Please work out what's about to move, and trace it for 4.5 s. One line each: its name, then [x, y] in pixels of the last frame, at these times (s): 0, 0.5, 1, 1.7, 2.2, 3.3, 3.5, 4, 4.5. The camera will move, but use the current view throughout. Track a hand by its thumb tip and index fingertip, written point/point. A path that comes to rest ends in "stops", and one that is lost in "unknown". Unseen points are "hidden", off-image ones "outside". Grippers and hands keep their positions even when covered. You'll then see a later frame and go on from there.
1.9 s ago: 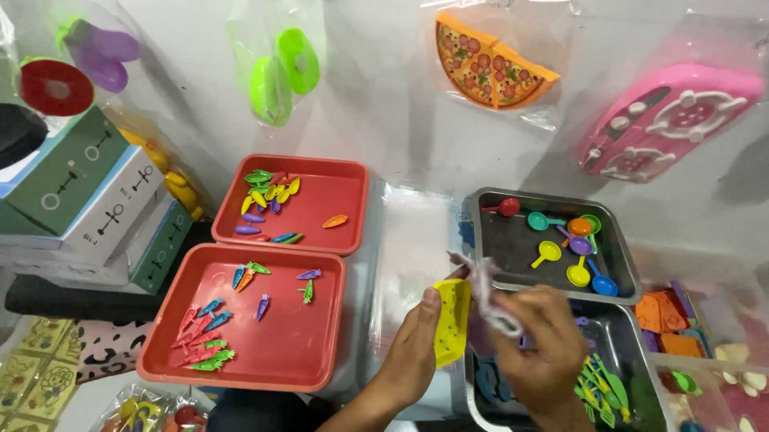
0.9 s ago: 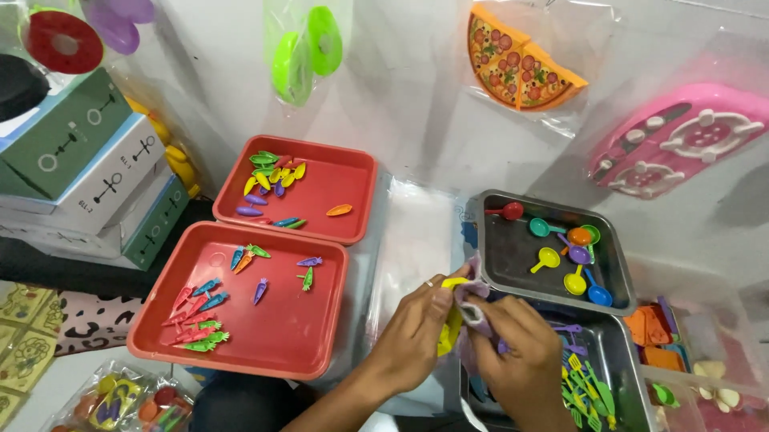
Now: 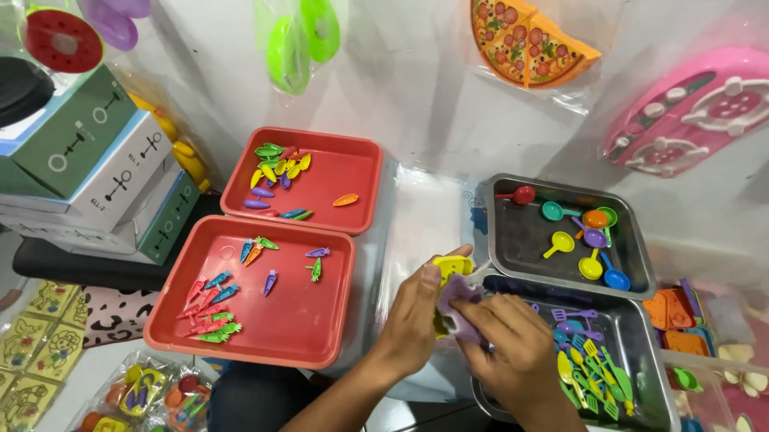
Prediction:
yellow toy stove: [449, 288] [443, 287] [447, 262] [439, 273] [439, 271] [445, 285] [448, 295] [447, 302] [452, 302]
purple and white cloth: [460, 306] [518, 289] [462, 288] [454, 306] [449, 307] [458, 292] [476, 285] [472, 292] [463, 308]
left hand: [431, 267]/[470, 251] [425, 260]/[460, 239] [431, 261]/[470, 249] [418, 255]/[457, 237] [419, 256]/[454, 237] [431, 257]/[466, 261] [432, 261]/[460, 284] [436, 268]/[457, 301] [445, 274]/[482, 274]
right hand: [462, 339]/[458, 307] [529, 289]/[530, 280] [449, 322]/[445, 301] [444, 333]/[450, 316] [448, 326]/[447, 305] [462, 325]/[457, 296] [477, 314]/[471, 279] [472, 315]/[470, 283] [467, 323]/[461, 293]

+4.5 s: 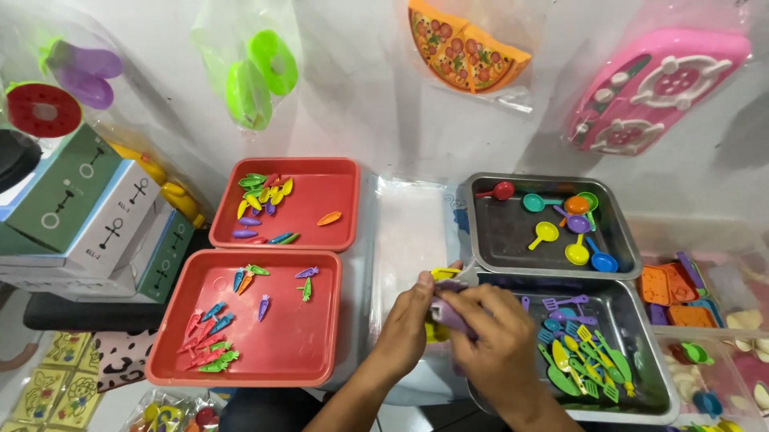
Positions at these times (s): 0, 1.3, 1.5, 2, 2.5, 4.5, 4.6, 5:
yellow toy stove: [437, 302] [426, 291] [430, 273] [420, 287] [438, 289] hidden hidden hidden
purple and white cloth: [448, 307] [445, 289] [434, 310] [493, 301] [464, 297] [414, 299] [423, 300] [422, 289]
left hand: [425, 276]/[465, 272] [405, 265]/[443, 255] [407, 266]/[446, 257] [413, 264]/[429, 246] [422, 283]/[441, 245] unknown
right hand: [454, 322]/[443, 293] [459, 315]/[447, 285] [446, 333]/[433, 304] [507, 284]/[499, 271] [452, 313]/[447, 298] [419, 360]/[403, 307] [426, 362]/[408, 303] [429, 348]/[413, 292]

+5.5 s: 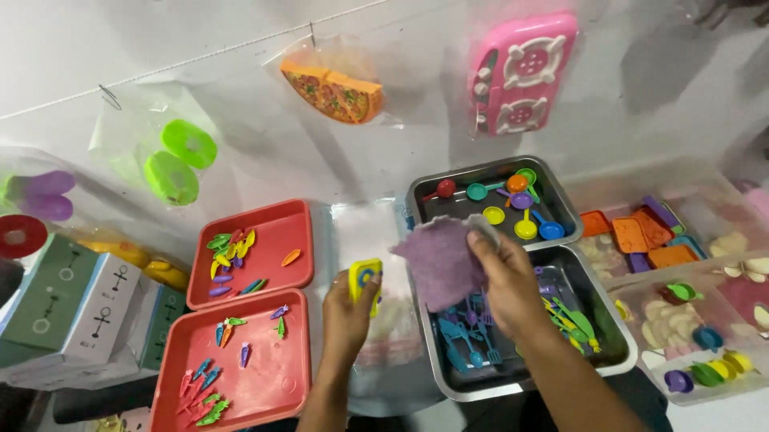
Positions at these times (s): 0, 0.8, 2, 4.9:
yellow toy stove: [365, 286] [378, 294] [370, 269] [369, 285]
purple and white cloth: [445, 259] [454, 316] [409, 315] [339, 269]
left hand: [374, 281]/[373, 280] [432, 292]/[429, 284] [386, 283]/[387, 288] [322, 270]/[329, 248]
right hand: [473, 246]/[459, 240] [463, 280]/[458, 294] [420, 307]/[415, 263] outside

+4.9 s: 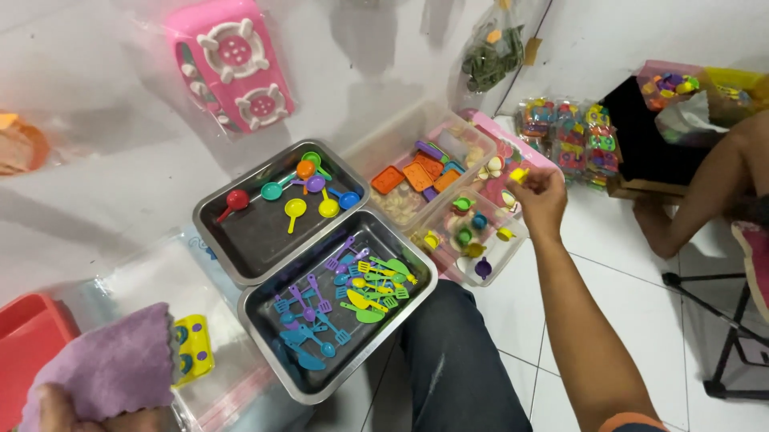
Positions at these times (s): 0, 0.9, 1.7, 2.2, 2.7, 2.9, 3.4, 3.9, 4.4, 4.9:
purple and white cloth: [108, 366] [117, 387] [142, 373] [111, 379] [157, 353] [162, 350] [173, 353] [193, 360] [169, 373] [163, 380]
small yellow toy pot: [518, 176] [136, 373] [207, 311] [201, 314] [181, 327] [191, 331] [186, 327] [199, 351] [175, 356] [181, 376]
left hand: [73, 385]/[83, 348] [127, 384]/[154, 361] [157, 388]/[158, 363] [89, 399]/[129, 368] [149, 385]/[166, 357] [178, 368]/[177, 348] [176, 377]/[174, 352] [184, 371]/[217, 367] [146, 381]/[188, 371] [141, 388]/[185, 390]
right hand: [506, 188]/[527, 177] [173, 374]/[131, 359] [218, 321]/[205, 313] [220, 335]/[192, 298] [198, 352]/[169, 309] [209, 352]/[186, 318] [202, 355]/[175, 317] [227, 376]/[179, 353] [215, 382]/[175, 353] [209, 407]/[175, 364]

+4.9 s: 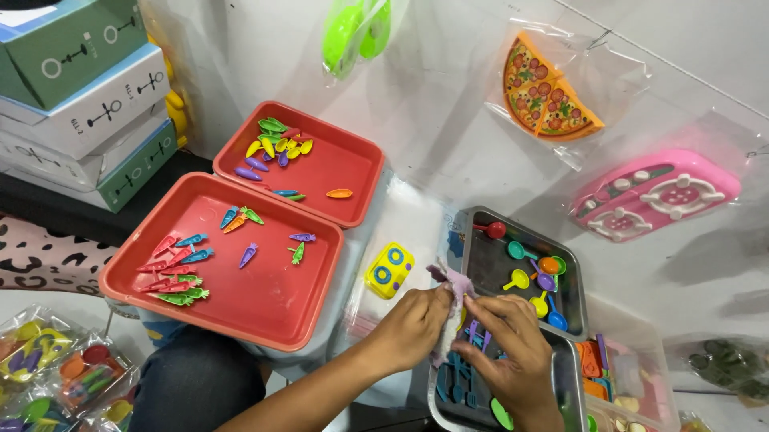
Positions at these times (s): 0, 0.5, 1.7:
purple and white cloth: [454, 304] [460, 307] [453, 274]
small yellow toy pot: [463, 314] [466, 322] [469, 297]
right hand: [446, 348]/[465, 303] [442, 337]/[475, 338] [468, 315]/[478, 296]

